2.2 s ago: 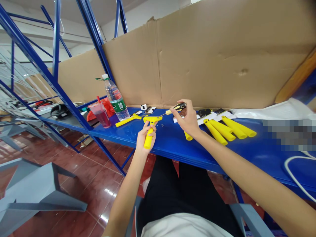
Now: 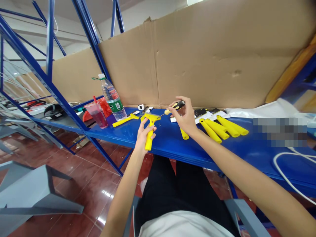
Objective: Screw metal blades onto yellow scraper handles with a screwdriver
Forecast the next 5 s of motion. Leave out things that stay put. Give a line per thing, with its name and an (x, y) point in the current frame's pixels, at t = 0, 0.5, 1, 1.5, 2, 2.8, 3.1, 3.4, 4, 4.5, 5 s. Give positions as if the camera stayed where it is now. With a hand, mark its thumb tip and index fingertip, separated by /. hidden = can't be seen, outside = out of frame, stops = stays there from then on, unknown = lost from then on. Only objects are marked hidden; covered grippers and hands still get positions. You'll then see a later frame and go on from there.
yellow scraper with fitted blade: (150, 130) (151, 132) (163, 136) stops
black and yellow screwdriver: (174, 108) (175, 108) (202, 125) (205, 124) (204, 123) (207, 123) stops
left hand: (154, 126)/(148, 118) (156, 127)/(149, 118) (170, 131)/(161, 121) (174, 133)/(164, 124) stops
right hand: (169, 108)/(175, 98) (171, 109)/(175, 99) (199, 128)/(203, 117) (202, 126)/(205, 117) (202, 125)/(207, 113) (202, 124)/(209, 112) (203, 124)/(210, 113) (203, 125)/(210, 115) (202, 127)/(214, 110) (203, 126)/(214, 111) (201, 126)/(210, 115)

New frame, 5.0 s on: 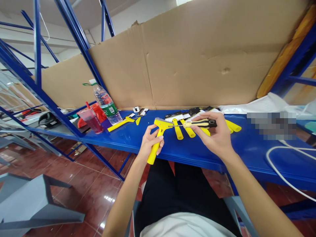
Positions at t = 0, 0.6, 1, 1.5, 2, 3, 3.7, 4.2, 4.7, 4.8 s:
right hand: (191, 126)/(200, 115) (192, 127)/(200, 115) (193, 126)/(200, 117) (192, 127)/(198, 117) (191, 129)/(195, 121) stops

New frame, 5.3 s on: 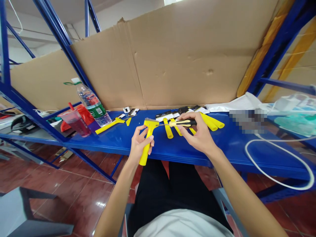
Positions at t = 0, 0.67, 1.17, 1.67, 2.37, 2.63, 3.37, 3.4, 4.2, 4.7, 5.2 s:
yellow scraper with fitted blade: (148, 141) (147, 141) (139, 136) (150, 136) (168, 119) (165, 122) (175, 115) (175, 115) (200, 104) (180, 119) (173, 126)
black and yellow screwdriver: (182, 123) (182, 125) (177, 129) (165, 140) (175, 130) (172, 133) (182, 126) (182, 126) (206, 121) (189, 127) (195, 125)
black and white packaging card: (134, 112) (134, 112) (134, 112) (134, 112) (135, 110) (134, 111) (141, 118) (141, 118) (165, 129) (171, 136) (168, 141)
left hand: (155, 136)/(147, 128) (153, 136)/(146, 128) (144, 132)/(134, 124) (151, 132)/(145, 127) (138, 113)/(136, 110) (136, 115)/(131, 110) (144, 117)/(136, 116) (144, 117)/(137, 115) (159, 139)/(166, 137) (165, 146)/(172, 146) (165, 145)/(164, 143)
right hand: (178, 126)/(182, 120) (177, 126)/(179, 123) (173, 132)/(172, 129) (150, 150)/(155, 146) (162, 134)/(170, 137) (162, 135)/(162, 136) (168, 131)/(179, 133) (168, 131)/(179, 133) (185, 123)/(199, 127) (172, 133)/(188, 134) unknown

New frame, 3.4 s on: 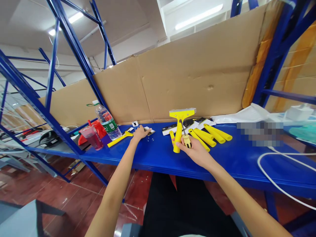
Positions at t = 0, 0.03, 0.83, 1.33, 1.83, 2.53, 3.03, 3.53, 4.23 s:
yellow scraper with fitted blade: (179, 129) (179, 129) (201, 119) (184, 133) (178, 139) (178, 138) (177, 155) (162, 165) (167, 179)
black and yellow screwdriver: (187, 140) (186, 140) (208, 134) (194, 140) (198, 139) (206, 137) (214, 135) (200, 140) (191, 143)
black and white packaging card: (149, 131) (149, 131) (171, 142) (177, 149) (173, 154) (177, 151) (179, 152) (163, 144) (162, 152)
left hand: (151, 130)/(144, 129) (151, 130)/(145, 128) (166, 152)/(172, 150) (172, 159)/(178, 159) (171, 158)/(170, 156) (177, 155)/(180, 158) (180, 159)/(182, 162) (164, 148)/(168, 154) (169, 158)/(167, 171)
right hand: (174, 144)/(185, 146) (174, 144)/(185, 146) (188, 137)/(202, 140) (177, 146)/(193, 147) unknown

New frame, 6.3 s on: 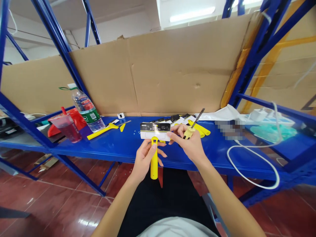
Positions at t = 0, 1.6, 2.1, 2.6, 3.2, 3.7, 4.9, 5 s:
yellow scraper with fitted blade: (155, 155) (143, 152) (146, 149) (146, 116) (147, 119) (144, 117) (149, 135) (150, 135)
black and yellow screwdriver: (190, 132) (244, 136) hidden hidden (241, 130) (236, 130) (244, 135) (246, 137)
black and white packaging card: (156, 131) (140, 128) (146, 128) (146, 104) (148, 109) (143, 108) (151, 124) (151, 123)
left hand: (157, 144)/(159, 140) (143, 141)/(149, 130) (149, 137)/(153, 145) (148, 108)/(153, 119) (150, 112)/(152, 114) (142, 109)/(145, 112) (155, 125)/(145, 119) (156, 126)/(145, 120)
right hand: (167, 132)/(183, 139) (243, 139)/(239, 139) unknown

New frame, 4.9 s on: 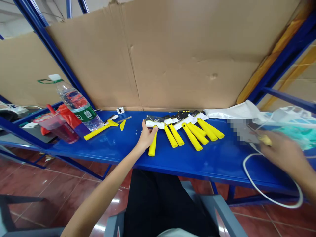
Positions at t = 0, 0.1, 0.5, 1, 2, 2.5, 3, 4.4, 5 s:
black and yellow screwdriver: (265, 140) (267, 142) (271, 145) (253, 137) hidden hidden (255, 132) (221, 114) (216, 116)
yellow scraper handle without blade: (101, 130) (101, 130) (101, 130) (101, 130) (101, 130) (101, 129) (136, 97) (208, 108) (204, 118)
thin metal blade: (125, 119) (125, 119) (125, 119) (125, 119) (125, 119) (125, 119) hidden hidden (166, 98)
smartphone with white cable: (244, 131) (244, 131) (244, 131) (244, 131) (229, 148) stops
left hand: (160, 126)/(148, 117) (161, 127)/(148, 118) (149, 129)/(141, 122) (134, 133)/(130, 126) (129, 133)/(127, 127) (112, 125)/(109, 122) (142, 97)/(135, 83) unknown
right hand: (259, 140)/(253, 134) (261, 143)/(255, 136) (264, 145)/(257, 139) (235, 137)/(249, 138) unknown

